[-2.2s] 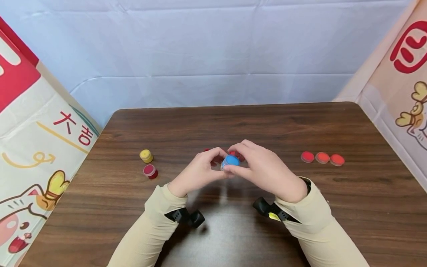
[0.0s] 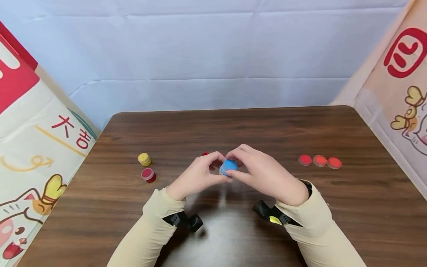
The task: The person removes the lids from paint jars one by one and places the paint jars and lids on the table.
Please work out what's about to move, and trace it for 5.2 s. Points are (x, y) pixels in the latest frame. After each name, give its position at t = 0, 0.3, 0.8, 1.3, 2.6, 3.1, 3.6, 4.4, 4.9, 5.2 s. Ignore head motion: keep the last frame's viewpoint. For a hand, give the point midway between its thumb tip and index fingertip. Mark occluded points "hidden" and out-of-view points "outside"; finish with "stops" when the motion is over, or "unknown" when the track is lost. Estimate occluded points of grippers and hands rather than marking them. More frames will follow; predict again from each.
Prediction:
blue paint jar: (226, 169) (226, 169) (226, 169) (227, 170) (204, 166) (204, 171) stops
blue paint jar lid: (230, 165) (229, 165) (229, 165) (230, 166) (276, 162) (293, 156) (305, 160) (298, 169) stops
left hand: (235, 173) (235, 173) (236, 173) (236, 174) (210, 167) (210, 173) stops
right hand: (232, 169) (231, 169) (232, 169) (230, 171) (276, 163) (292, 157) (304, 160) (301, 171) stops

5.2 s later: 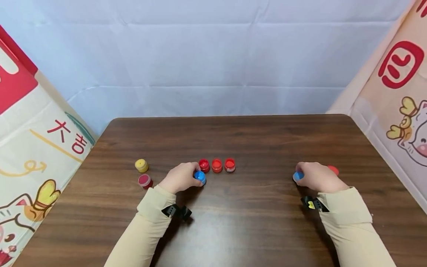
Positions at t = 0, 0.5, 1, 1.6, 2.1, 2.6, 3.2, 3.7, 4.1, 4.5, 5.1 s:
dark red paint jar with lid: (145, 181) (145, 181) (145, 181) (143, 183) (162, 172) (184, 155) (228, 169) (227, 170) (227, 176) (227, 181) (227, 173)
left hand: (207, 179) (207, 179) (169, 162) (151, 182) (166, 168) (194, 151) (233, 172) (235, 178) (234, 183) (235, 189) (236, 179)

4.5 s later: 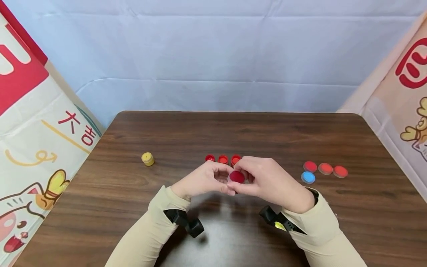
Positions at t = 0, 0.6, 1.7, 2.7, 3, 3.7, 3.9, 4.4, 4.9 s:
dark red paint jar with lid: (236, 179) (235, 171) (234, 169) stops
left hand: (243, 186) (243, 177) (241, 173) stops
right hand: (239, 183) (237, 174) (237, 172) (236, 170) (237, 172) (237, 172) (237, 171) stops

